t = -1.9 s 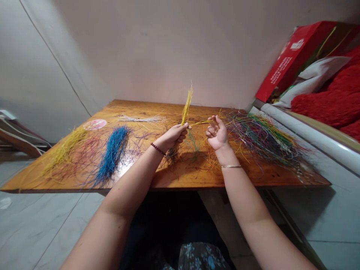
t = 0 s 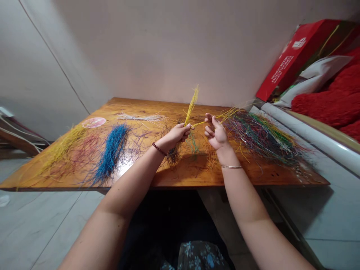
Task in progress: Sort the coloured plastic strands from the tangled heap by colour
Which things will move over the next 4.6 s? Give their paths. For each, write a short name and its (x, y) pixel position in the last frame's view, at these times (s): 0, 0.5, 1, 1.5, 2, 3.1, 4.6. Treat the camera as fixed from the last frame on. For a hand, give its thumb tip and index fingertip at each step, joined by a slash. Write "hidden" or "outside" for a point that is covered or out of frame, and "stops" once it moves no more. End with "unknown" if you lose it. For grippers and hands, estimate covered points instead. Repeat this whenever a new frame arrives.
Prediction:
bunch of yellow plastic strands: (187, 119) (184, 118) (172, 116) (163, 119) (172, 115) (180, 114) (185, 116)
left hand: (192, 126)/(189, 131) (189, 123)/(188, 127) (180, 119)/(178, 122) (168, 119)/(169, 120) (177, 115)/(177, 121) (186, 115)/(182, 126) (190, 119)/(186, 126)
right hand: (212, 116)/(207, 115) (213, 115)/(209, 115) (217, 116)/(215, 114) (225, 117)/(224, 117) (211, 117)/(214, 125) (202, 119)/(199, 121) (204, 118)/(198, 122)

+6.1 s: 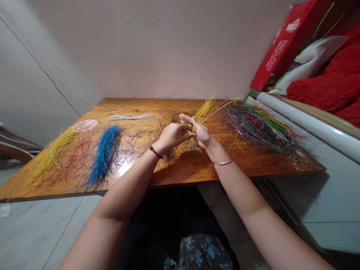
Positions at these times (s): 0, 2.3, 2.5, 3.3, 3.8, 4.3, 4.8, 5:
bunch of yellow plastic strands: (198, 120) (190, 128) (192, 128) (201, 113) (185, 115) (188, 117) stops
right hand: (192, 116)/(181, 116) (194, 115)/(182, 116) (194, 115)/(183, 115) (201, 112)/(185, 113) (196, 115)/(188, 113) (192, 116)/(189, 119) (197, 115)/(196, 116) (198, 114)/(197, 115)

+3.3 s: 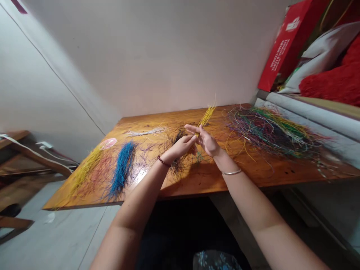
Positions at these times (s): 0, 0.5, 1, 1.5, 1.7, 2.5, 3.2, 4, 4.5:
bunch of yellow plastic strands: (201, 126) (188, 129) (191, 130) (191, 132) (190, 132) (192, 132) (192, 131) (196, 129) (196, 129)
left hand: (199, 137)/(198, 145) (189, 134)/(190, 142) (191, 137)/(191, 145) (191, 137)/(192, 145) (191, 137)/(192, 144) (192, 137)/(192, 145) (191, 136)/(192, 145) stops
right hand: (200, 125)/(186, 128) (197, 128)/(191, 126) (193, 130)/(192, 132) (199, 127)/(199, 128) (199, 127)/(200, 127) (198, 126)/(195, 131) (194, 129)/(194, 131) (191, 132)/(195, 136) (190, 132)/(194, 135)

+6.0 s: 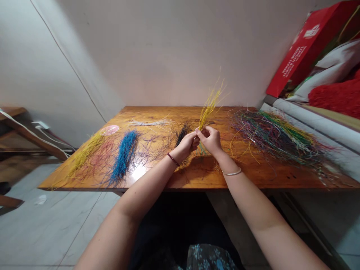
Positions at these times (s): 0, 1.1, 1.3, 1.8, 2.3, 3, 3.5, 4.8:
right hand: (196, 130)/(199, 135) (203, 126)/(202, 133) (202, 126)/(202, 133) (203, 126)/(202, 133) (203, 125)/(201, 133) (202, 126)/(201, 134) (203, 126)/(202, 134) (204, 125)/(203, 133)

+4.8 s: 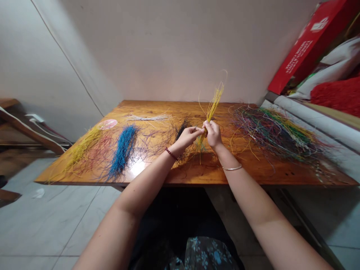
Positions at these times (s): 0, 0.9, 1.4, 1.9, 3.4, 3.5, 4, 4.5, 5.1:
bunch of yellow plastic strands: (208, 121) (210, 121) (210, 121) (210, 120) (214, 123) (216, 123) (228, 123) (219, 123) (224, 118)
single dark plastic strand: hidden hidden hidden hidden (175, 106) (176, 106) (177, 107) (176, 108) (169, 90)
left hand: (206, 130)/(201, 136) (200, 128)/(197, 133) (198, 123)/(200, 131) (187, 120)/(187, 126) (175, 112)/(178, 113) (175, 112)/(178, 113) (176, 113)/(180, 114) (175, 113)/(179, 113) (169, 95)/(173, 95)
right hand: (206, 120)/(204, 129) (208, 119)/(206, 128) (208, 119)/(205, 128) (208, 119)/(206, 127) (215, 116)/(214, 124) (217, 116)/(216, 123) (229, 115)/(230, 120) (221, 113)/(220, 120) (221, 112)/(223, 124)

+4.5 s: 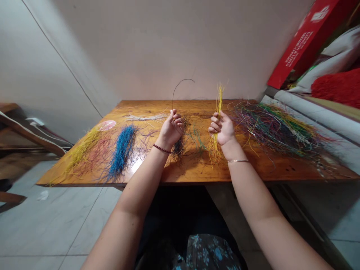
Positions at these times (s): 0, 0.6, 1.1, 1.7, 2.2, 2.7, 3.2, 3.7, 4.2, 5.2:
bunch of yellow plastic strands: (218, 120) (222, 115) (223, 114) (223, 115) (222, 119) (221, 117) (220, 117) (217, 119) (212, 122) (206, 124)
single dark plastic strand: (173, 106) (164, 87) (177, 80) (179, 79) (129, 92) (90, 133) (124, 150) (119, 176) (130, 176) hidden
left hand: (172, 111)/(176, 111) (165, 93)/(169, 93) (176, 85)/(182, 86) (178, 83)/(184, 86) (129, 94)/(138, 98) (112, 137)/(111, 140) (132, 151)/(134, 157) (126, 180)/(119, 179) (135, 171)/(130, 182) (187, 143)/(185, 143)
right hand: (219, 110)/(218, 117) (219, 109)/(221, 120) (214, 110)/(206, 115) (210, 115)/(206, 118) (213, 112)/(209, 116) (211, 114)/(207, 117) (211, 116)/(208, 119) (209, 127)/(211, 132) (205, 131)/(203, 135) (200, 139)/(201, 144)

